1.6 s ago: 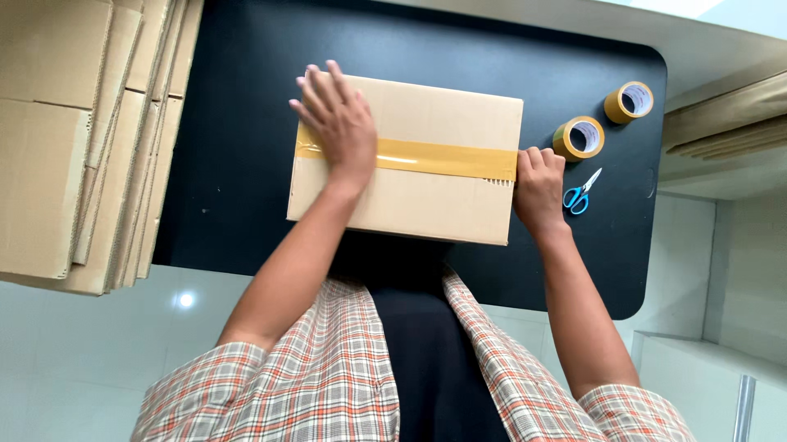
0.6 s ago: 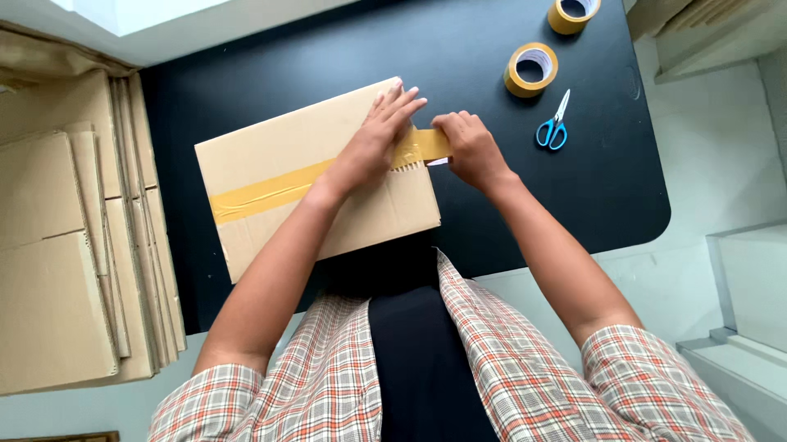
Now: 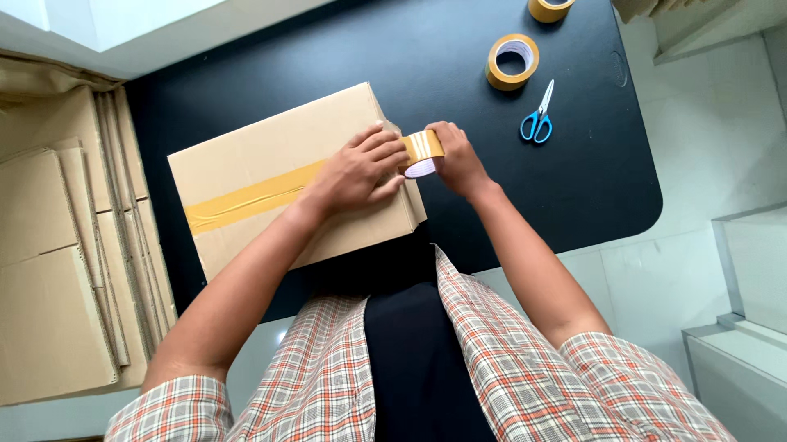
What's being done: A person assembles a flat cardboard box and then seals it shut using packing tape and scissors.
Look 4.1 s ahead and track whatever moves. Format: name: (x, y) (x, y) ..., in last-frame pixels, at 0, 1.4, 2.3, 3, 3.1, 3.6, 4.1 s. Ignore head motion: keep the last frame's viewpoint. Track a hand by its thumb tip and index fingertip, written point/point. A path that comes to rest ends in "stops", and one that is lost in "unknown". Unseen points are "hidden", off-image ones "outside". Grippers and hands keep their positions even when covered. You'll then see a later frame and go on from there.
brown cardboard box: (295, 187) (288, 192) (223, 217) (223, 217) (223, 217) (223, 217) (286, 192)
roll of tan packing tape: (422, 152) (404, 155) (349, 160) (371, 145) (379, 119) (173, 98) (151, 125)
blue-handled scissors: (540, 115) (535, 100) (374, 227) (366, 210) (408, 201) (418, 224) (418, 224)
left hand: (406, 182)/(412, 156) (382, 175)/(379, 165) (348, 139)/(349, 138) (367, 133)/(368, 133) (369, 115)/(374, 116) (160, 124)/(165, 113) (143, 160)/(138, 146)
right hand: (438, 141)/(426, 134) (513, 114)/(528, 110) (394, 225)/(395, 233) (387, 220)/(391, 221) (421, 216)/(425, 215) (374, 178)/(388, 175) (361, 171)/(376, 154)

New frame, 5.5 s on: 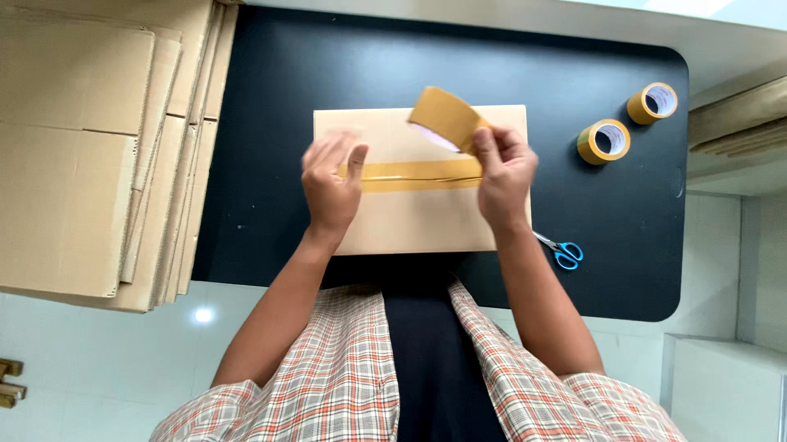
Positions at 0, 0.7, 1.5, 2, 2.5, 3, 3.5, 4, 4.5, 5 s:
brown cardboard box: (421, 180) (404, 178) (368, 150) (387, 149) (395, 149) (378, 147) (443, 165) (392, 190) (395, 188) (391, 197)
roll of tan packing tape: (446, 120) (529, 143) (502, 89) (522, 119) (520, 123) (554, 133) (587, 146) (529, 157) (468, 172) (498, 162)
left hand: (373, 151)/(357, 132) (493, 179)/(498, 139) (280, 108)/(279, 122) (282, 106)/(279, 97) (353, 94)/(327, 68) (514, 165)/(478, 162) (323, 97)/(323, 135) (333, 151)/(329, 149) (363, 135)/(363, 130) (293, 234)/(317, 212)
right hand: (485, 132)/(482, 132) (545, 157)/(542, 163) (505, 124)/(506, 128) (539, 139)/(533, 143) (539, 152)/(528, 145) (573, 161)/(565, 156) (623, 169)/(614, 176) (559, 176)/(548, 165) (496, 180)/(489, 184) (526, 176)/(518, 168)

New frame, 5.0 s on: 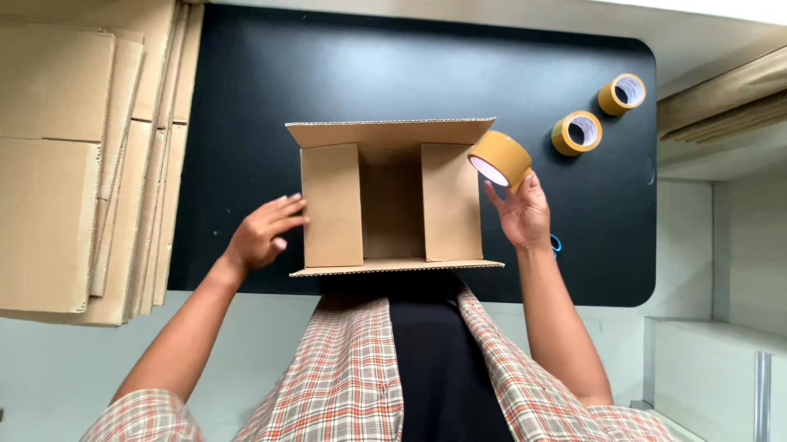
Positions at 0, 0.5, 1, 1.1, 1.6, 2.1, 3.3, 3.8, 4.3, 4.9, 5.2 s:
brown cardboard box: (392, 200) (374, 191) (384, 194) (388, 189) (390, 186) (371, 184) stops
roll of tan packing tape: (499, 160) (429, 91) (441, 148) (443, 150) (433, 167) (422, 172) (406, 194) (405, 182) (406, 186) (399, 184) (403, 171)
left hand: (294, 244)/(317, 220) (304, 251)/(315, 234) (326, 209)/(328, 176) (334, 201)/(334, 175) (371, 192)/(341, 153) (419, 182)/(408, 152) (403, 204)/(398, 172) (398, 195)/(393, 156) (398, 197)/(398, 159) (393, 199)/(382, 156) (394, 189)/(380, 148)
right hand: (529, 173)/(520, 164) (466, 83)/(466, 90) (469, 148)/(463, 152) (472, 153)/(466, 157) (467, 165)/(464, 170) (457, 165)/(454, 172) (472, 187)/(468, 195) (471, 182)/(465, 188) (450, 190)/(443, 194) (435, 203)/(449, 171) (439, 169)/(443, 140)

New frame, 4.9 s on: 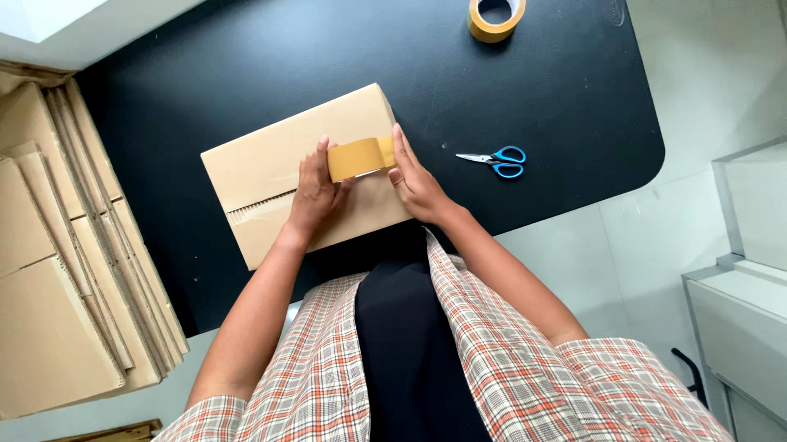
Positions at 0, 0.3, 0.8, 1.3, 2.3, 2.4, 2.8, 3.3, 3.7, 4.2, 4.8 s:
brown cardboard box: (310, 177) (310, 177) (310, 177) (310, 177) (310, 177) (310, 177) (319, 173) (378, 152) (379, 149) stops
roll of tan packing tape: (355, 160) (349, 147) (356, 153) (356, 163) (301, 176) (304, 177) (298, 176) (298, 176) (352, 161) (277, 190) (256, 201)
left hand: (356, 177)/(323, 138) (349, 168)/(313, 132) (353, 175)/(328, 133) (349, 182)/(351, 138) (310, 192)/(285, 150) (311, 188)/(282, 152) (295, 190)/(235, 167) (359, 175)/(306, 145) (352, 164)/(331, 135) (280, 194)/(274, 172) (258, 202)/(262, 190)
right hand: (390, 169)/(396, 127) (378, 131)/(375, 96) (383, 141)/(372, 113) (406, 141)/(403, 109) (386, 145)/(377, 108) (364, 153)/(358, 116) (349, 148)/(351, 114) (391, 131)/(393, 91) (378, 133)/(390, 91) (374, 133)/(390, 92) unknown

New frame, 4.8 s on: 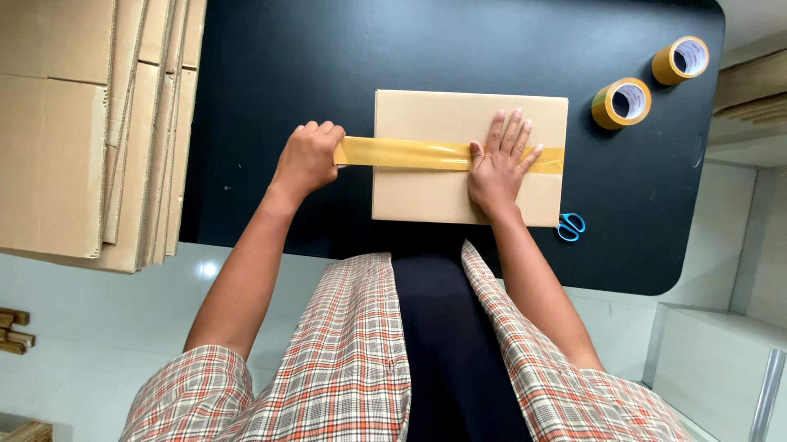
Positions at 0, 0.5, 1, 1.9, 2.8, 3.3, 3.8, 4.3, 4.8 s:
brown cardboard box: (472, 157) (477, 157) (477, 157) (464, 156) (431, 114) (427, 109) (453, 119) (467, 121) (467, 121)
roll of tan packing tape: (330, 152) (352, 154) (370, 155) (358, 157) (353, 113) (397, 91) (438, 87) (463, 90) (457, 82)
blue-handled scissors: (566, 225) (566, 225) (566, 225) (566, 225) (566, 225) (566, 225) (566, 225) (564, 203) (563, 191)
left hand: (330, 154)/(341, 145) (370, 150)/(370, 146) (369, 148)/(368, 145) (354, 167)/(362, 134) (417, 134)/(443, 105) (434, 115)/(427, 75) (425, 108)/(404, 43) (443, 110)/(434, 70) (441, 107)/(430, 58)

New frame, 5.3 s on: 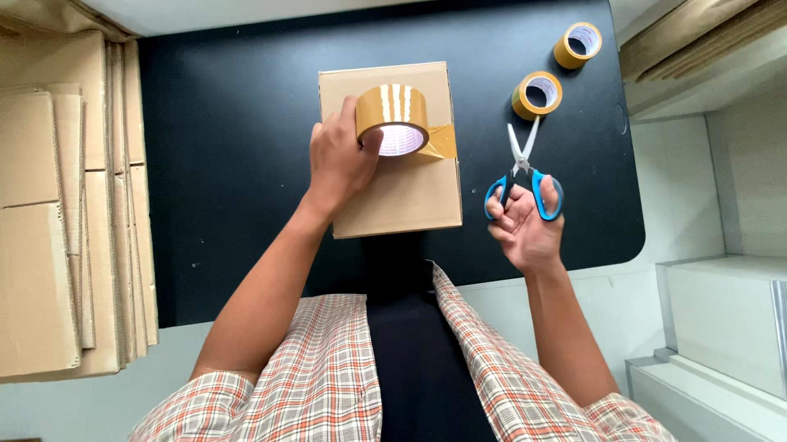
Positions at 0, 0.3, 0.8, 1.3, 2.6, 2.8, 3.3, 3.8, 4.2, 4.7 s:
roll of tan packing tape: (393, 120) (382, 128) (385, 125) (377, 114) (372, 113) (380, 118) (391, 128) (374, 145) (378, 137) (462, 159)
blue-handled scissors: (523, 172) (451, 197) (430, 182) (505, 189) hidden hidden (468, 241) stops
left hand: (381, 129)/(365, 113) (374, 130)/(355, 123) (369, 124)/(359, 121) (358, 117)/(357, 123) (357, 119)/(363, 121) (365, 127)/(363, 122) (377, 137)/(366, 118) (353, 138)/(354, 124) (356, 138)/(353, 121) (432, 168)/(435, 123)
right hand: (526, 180)/(500, 195) (476, 175)/(436, 231) (434, 161)/(418, 203) (500, 205)/(498, 208) (441, 147)/(422, 148) (435, 119)/(408, 133) (432, 127)/(423, 137) (412, 142)/(401, 148) (413, 138)/(401, 145) (513, 133)/(494, 150)

